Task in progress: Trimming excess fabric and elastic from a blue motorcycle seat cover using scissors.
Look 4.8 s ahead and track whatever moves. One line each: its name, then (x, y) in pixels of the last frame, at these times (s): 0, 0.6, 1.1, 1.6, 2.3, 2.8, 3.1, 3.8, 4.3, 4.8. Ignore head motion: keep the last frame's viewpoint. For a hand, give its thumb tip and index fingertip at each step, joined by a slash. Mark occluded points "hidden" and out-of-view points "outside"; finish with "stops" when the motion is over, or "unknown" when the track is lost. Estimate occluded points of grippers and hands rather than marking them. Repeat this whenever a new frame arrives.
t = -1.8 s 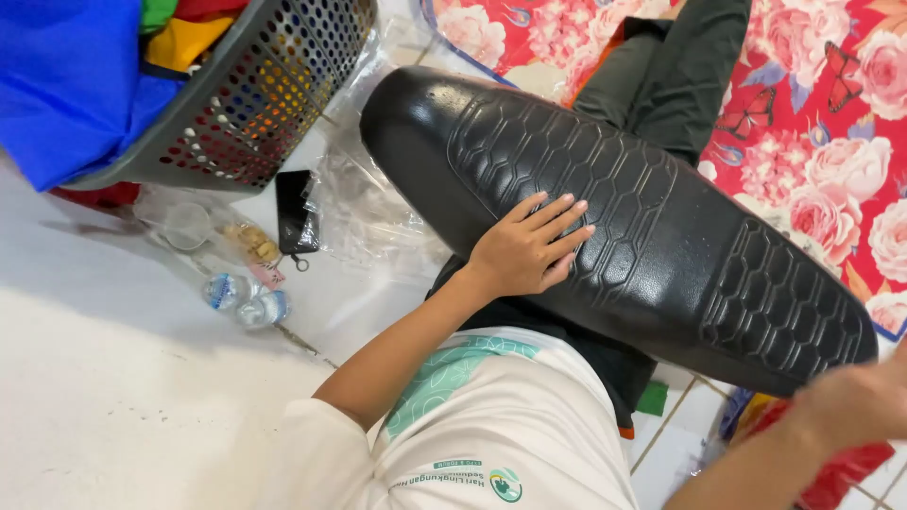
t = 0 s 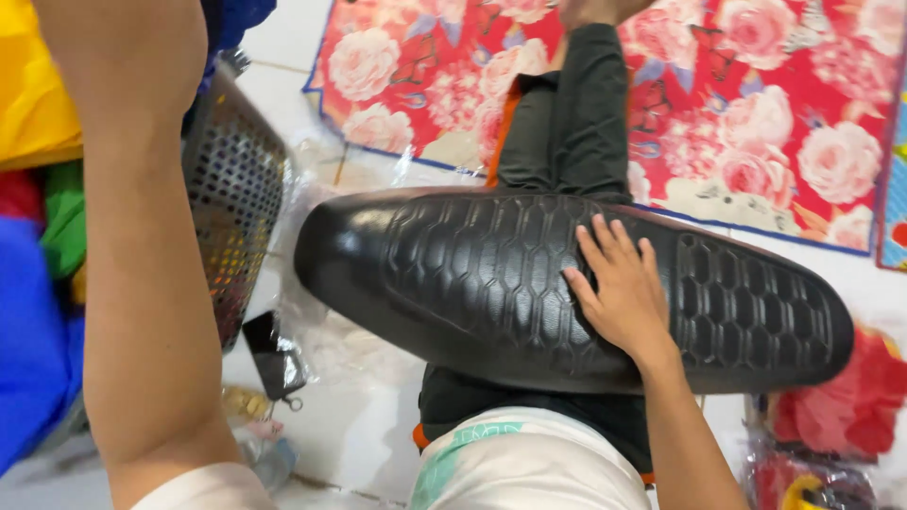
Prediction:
blue seat cover with black elastic: hidden (634, 86) (591, 106) (596, 105) (592, 101) (589, 90) (594, 91) (598, 89) (592, 82) (583, 81)
right hand: (568, 269)/(579, 229) (634, 148)/(687, 93) (646, 129)/(654, 101) (656, 130)/(642, 110) (665, 134)/(649, 126) (654, 122)/(644, 114) (657, 120)/(649, 113) (627, 136)/(642, 108) (641, 133)/(651, 120) (626, 150)/(630, 143)

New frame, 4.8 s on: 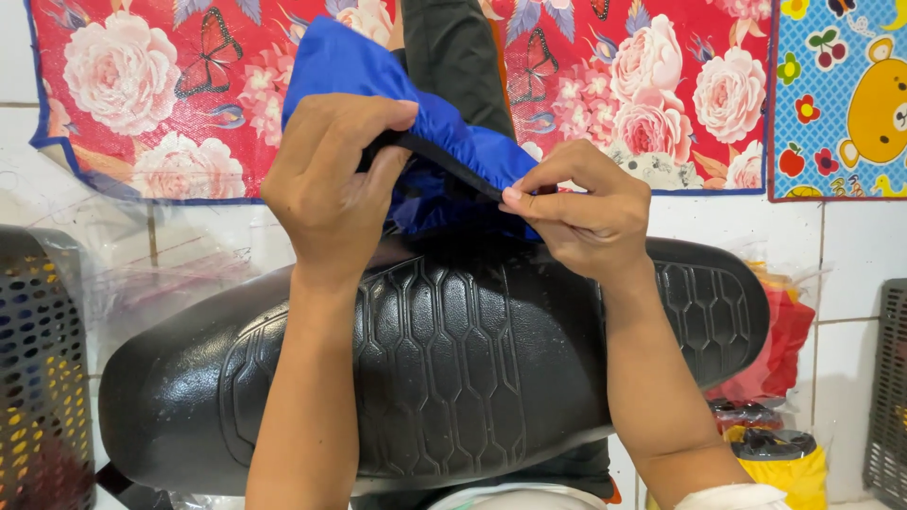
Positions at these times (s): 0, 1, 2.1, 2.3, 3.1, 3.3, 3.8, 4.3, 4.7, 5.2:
blue seat cover with black elastic: (425, 135) (454, 142) (441, 139) (446, 139) (458, 155) (457, 159) (470, 132) (454, 116) (475, 120) (500, 118)
left hand: (401, 134)/(404, 113) (426, 144)/(428, 108) (477, 172)/(472, 158) (483, 194)/(482, 175) (463, 179)/(465, 160) (420, 154)/(434, 133) (357, 147)/(345, 113) (287, 102)/(218, 80) (416, 121)/(378, 106) (480, 162)/(467, 141)
right hand: (506, 202)/(509, 204) (553, 158)/(572, 162) (542, 161)/(567, 144) (543, 154)/(566, 136) (559, 139)/(579, 127) (579, 130)/(597, 127) (656, 98)/(666, 90) (667, 98)/(679, 96) (583, 140)/(582, 141) (512, 163)/(531, 167)

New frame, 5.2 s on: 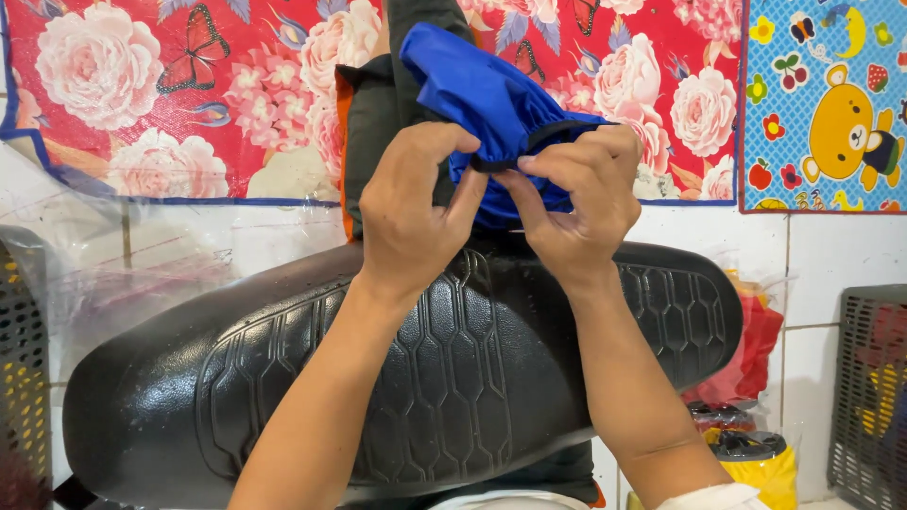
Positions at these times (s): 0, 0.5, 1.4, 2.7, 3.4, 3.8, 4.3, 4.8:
blue seat cover with black elastic: (496, 120) (486, 124) (593, 103) (465, 115) (441, 122) (429, 123) (421, 123) (408, 113)
left hand: (475, 163)/(466, 139) (422, 139)/(427, 112) (415, 141)/(415, 116) (427, 134)/(430, 128) (382, 126)/(409, 119) (384, 131)/(411, 134) (461, 165)/(435, 120) (467, 164)/(444, 135)
right hand: (504, 166)/(524, 169) (549, 161)/(556, 166) (800, 162)/(797, 154) (491, 195)/(500, 172) (473, 192)/(478, 184) (470, 195)/(472, 183) (504, 171)/(504, 165) (506, 163)/(510, 151)

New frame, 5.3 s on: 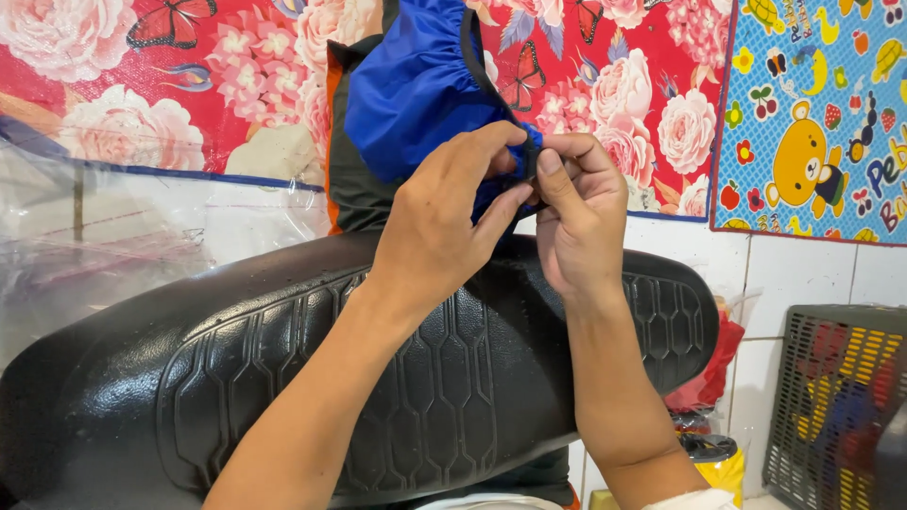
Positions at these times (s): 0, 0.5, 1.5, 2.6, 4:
blue seat cover with black elastic: (432, 106) (440, 109) (438, 115) (425, 118) (422, 123)
left hand: (520, 195)/(519, 132) (500, 189)/(512, 166) (494, 189)/(480, 172) (491, 205)/(480, 187) (495, 187)/(479, 170)
right hand: (544, 161)/(546, 147) (550, 160)/(560, 151) (524, 179)/(543, 162) (515, 190)/(517, 185) (531, 151)/(518, 158)

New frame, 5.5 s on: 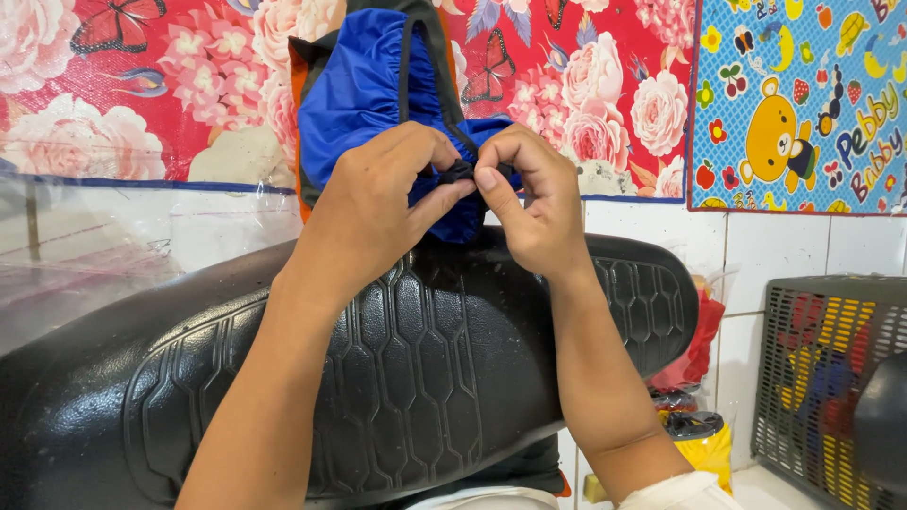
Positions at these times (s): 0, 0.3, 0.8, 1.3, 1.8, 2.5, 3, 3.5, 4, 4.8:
blue seat cover with black elastic: (397, 113) (400, 109) (400, 120) (401, 141) (404, 147) (400, 155) (408, 178) (522, 227) (532, 223) (504, 198)
left hand: (462, 191)/(447, 165) (462, 195)/(455, 165) (456, 193)/(463, 171) (452, 194)/(470, 184) (448, 179)/(478, 192) (453, 191)/(474, 181) (427, 209)/(452, 192) (474, 215)/(503, 196) (486, 241)/(500, 222) (463, 222)/(469, 205)
right hand: (480, 175)/(484, 177) (485, 177)/(481, 186) (489, 165)/(480, 173) (525, 151)/(510, 164) (474, 187)/(472, 157) (487, 168)/(473, 179) (725, 315)/(706, 303) (606, 411)/(607, 413) (618, 410)/(619, 406) (606, 296)/(611, 282)

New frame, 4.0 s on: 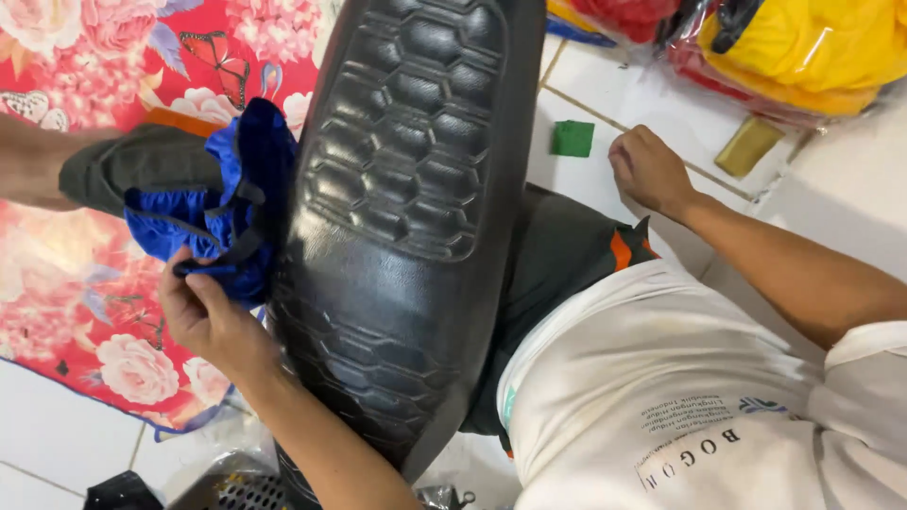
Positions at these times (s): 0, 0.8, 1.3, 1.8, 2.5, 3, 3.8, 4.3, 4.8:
blue seat cover with black elastic: (227, 205) (217, 201) (177, 183) (178, 194) (107, 239) (14, 232) outside outside outside
black-handled scissors: hidden hidden (539, 129) (594, 29) (27, 168) (98, 207) (122, 217) (119, 217) (116, 183)
left hand: (195, 275)/(189, 250) (200, 264)/(197, 243) (193, 225)/(202, 214) (211, 213)/(212, 194) (75, 244)/(59, 223) (10, 266)/outside (7, 264)/outside outside outside
right hand: (619, 161)/(618, 156) (479, 90)/(470, 72) (529, 136)/(542, 121) (607, 56)/(610, 75) (93, 219)/(38, 163) (143, 229)/(87, 174) (161, 234)/(121, 194) (158, 231)/(117, 197) (157, 213)/(108, 183)

